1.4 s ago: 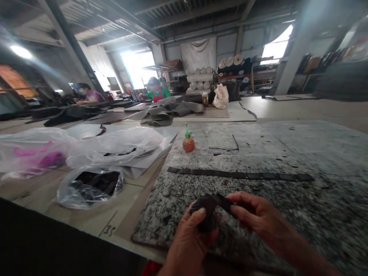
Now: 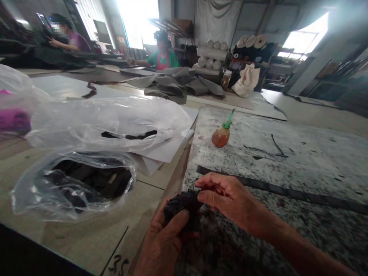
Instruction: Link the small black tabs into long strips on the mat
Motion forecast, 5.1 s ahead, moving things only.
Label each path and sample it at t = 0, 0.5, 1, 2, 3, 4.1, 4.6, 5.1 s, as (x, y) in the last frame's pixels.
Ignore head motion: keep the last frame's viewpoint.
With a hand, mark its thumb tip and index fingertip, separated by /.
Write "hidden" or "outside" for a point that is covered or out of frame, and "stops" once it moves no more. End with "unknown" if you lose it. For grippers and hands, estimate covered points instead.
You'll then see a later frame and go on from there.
bunch of black tabs: (182, 211) (181, 209) (182, 208) (213, 226) (206, 219) (238, 229) stops
small black tab: hidden hidden hidden (225, 215) (239, 189) (250, 188) stops
small black tab: hidden hidden hidden hidden hidden (274, 194) (262, 193) (260, 194)
left hand: (189, 208)/(182, 197) (189, 209)/(181, 197) (190, 208)/(185, 197) (224, 225)/(215, 210) (218, 213)/(205, 203) (262, 227)/(238, 213) unknown
right hand: (199, 194)/(195, 191) (232, 186)/(235, 186) (229, 185)/(230, 186) (233, 216)/(231, 210) (247, 190)/(248, 187) (284, 195)/(289, 199) (272, 193)/(277, 192) (269, 193)/(272, 191)

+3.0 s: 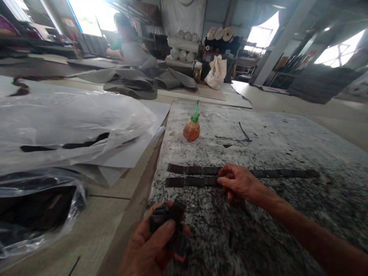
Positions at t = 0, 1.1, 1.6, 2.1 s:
bunch of black tabs: (170, 226) (203, 227) (204, 226) (205, 225)
small black tab: hidden (240, 180) (231, 181) (230, 181)
left hand: (181, 217)/(172, 207) (223, 220)/(206, 209) unknown
right hand: (218, 181)/(218, 178) (247, 179)/(252, 181) (238, 179)/(243, 177) (236, 179)/(239, 177)

